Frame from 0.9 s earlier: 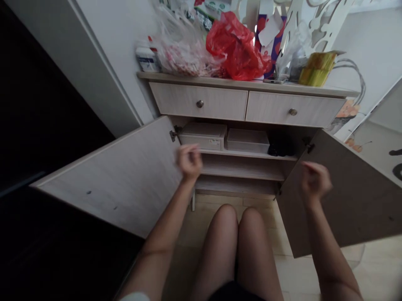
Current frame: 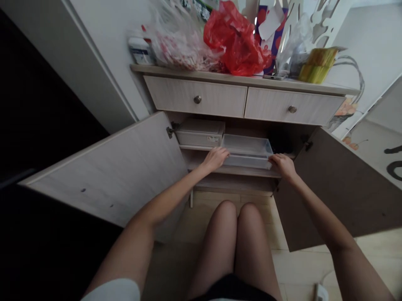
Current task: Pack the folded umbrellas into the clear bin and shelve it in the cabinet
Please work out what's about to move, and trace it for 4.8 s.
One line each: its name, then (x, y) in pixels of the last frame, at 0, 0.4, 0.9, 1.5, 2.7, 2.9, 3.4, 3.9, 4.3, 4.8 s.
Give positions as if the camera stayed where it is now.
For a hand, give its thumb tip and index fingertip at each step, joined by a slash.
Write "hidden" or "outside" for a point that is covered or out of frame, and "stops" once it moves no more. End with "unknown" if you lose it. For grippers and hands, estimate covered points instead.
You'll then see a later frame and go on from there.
clear plastic bin: (246, 152) (242, 199) (240, 200) (240, 197) (242, 199) (241, 199) (241, 198) (240, 197) (242, 198) (243, 201)
black patterned folded umbrella: (275, 144) (275, 144) (275, 144) hidden (239, 190) stops
navy blue folded umbrella: (283, 144) (283, 144) (283, 144) (283, 144) (283, 144) (283, 144) (283, 144) (278, 141) (274, 148) (249, 190)
left hand: (227, 156)/(228, 158) (217, 207)/(219, 209) (216, 198)/(214, 189) (213, 197)/(216, 191) (215, 196)/(214, 190) stops
right hand: (270, 160)/(270, 162) (271, 209)/(271, 211) (269, 216)/(269, 218) unknown

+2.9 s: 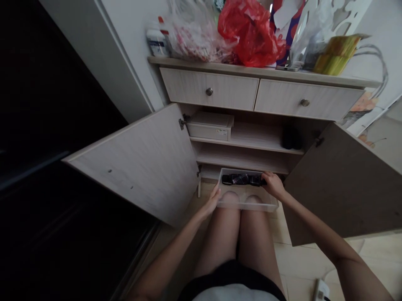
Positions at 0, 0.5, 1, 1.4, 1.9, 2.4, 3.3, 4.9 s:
navy blue folded umbrella: (287, 138) (287, 138) (287, 136) (282, 143) (255, 182) (247, 186) stops
dark floral folded umbrella: (296, 140) (296, 140) (296, 140) (296, 140) (296, 140) (296, 140) (293, 138) (252, 199)
right hand: (265, 184)/(261, 181) (268, 157)/(272, 155) (285, 146)/(289, 141) (286, 152)/(292, 153) (278, 189)/(278, 184) (265, 195)/(262, 187) (292, 146)/(295, 143) (273, 187)/(265, 187)

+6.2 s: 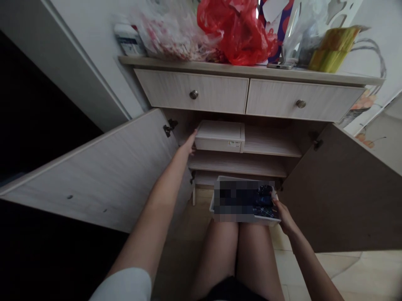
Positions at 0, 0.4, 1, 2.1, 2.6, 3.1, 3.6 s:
clear plastic bin: (246, 200) (264, 187) (270, 167) hidden hidden hidden hidden
white box lid: (220, 136) (211, 140) (205, 159) (227, 167) (237, 155) (239, 141) (238, 136)
black patterned folded umbrella: hidden (265, 175) (272, 157) hidden hidden hidden hidden
navy blue folded umbrella: (246, 199) (264, 183) (270, 163) hidden hidden hidden hidden
dark floral folded umbrella: (248, 211) (262, 196) (269, 176) hidden hidden hidden hidden
left hand: (196, 129)/(197, 135) (186, 137)/(187, 141) (173, 158)/(177, 160) (197, 165)/(198, 165) (209, 156)/(209, 157) (215, 136)/(216, 141) (218, 146)/(217, 149)
right hand: (272, 199)/(266, 195) (292, 193)/(285, 190) (298, 172)/(292, 172) unknown

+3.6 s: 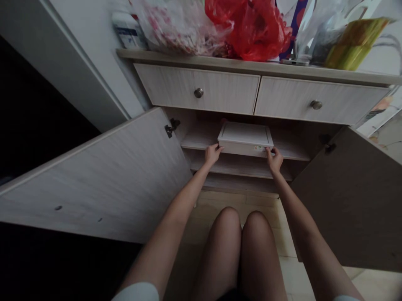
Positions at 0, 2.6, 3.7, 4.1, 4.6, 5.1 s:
left cabinet door: (107, 184) (148, 191) (207, 160) (206, 156) (206, 155) (204, 158)
right cabinet door: (355, 201) (333, 204) (292, 168) (290, 162) (290, 162) (295, 166)
left hand: (223, 148)/(222, 151) (108, 223)/(115, 219) (241, 156)/(241, 157) (243, 150)/(243, 152) (243, 147)/(243, 148) (232, 162)/(232, 150)
right hand: (268, 148)/(268, 150) (377, 252)/(359, 234) (256, 155)/(254, 156) (255, 148)/(252, 150) (253, 145)/(252, 146) (270, 165)/(271, 148)

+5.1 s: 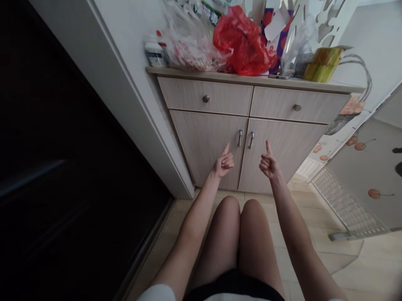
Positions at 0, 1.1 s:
left hand: (231, 154)/(231, 144) (241, 141)/(241, 141)
right hand: (261, 155)/(263, 143) (250, 141)/(249, 141)

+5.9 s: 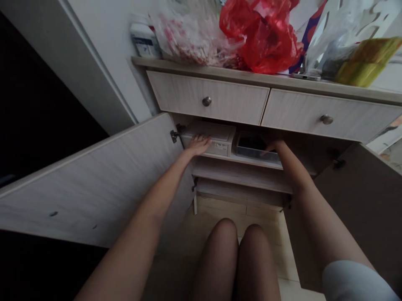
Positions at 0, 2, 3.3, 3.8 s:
left cabinet door: (104, 188) (104, 188) (104, 188) (113, 191)
left hand: (211, 140)/(210, 137) (211, 142)/(210, 137) (181, 156)/(178, 136) (33, 218)/(75, 188)

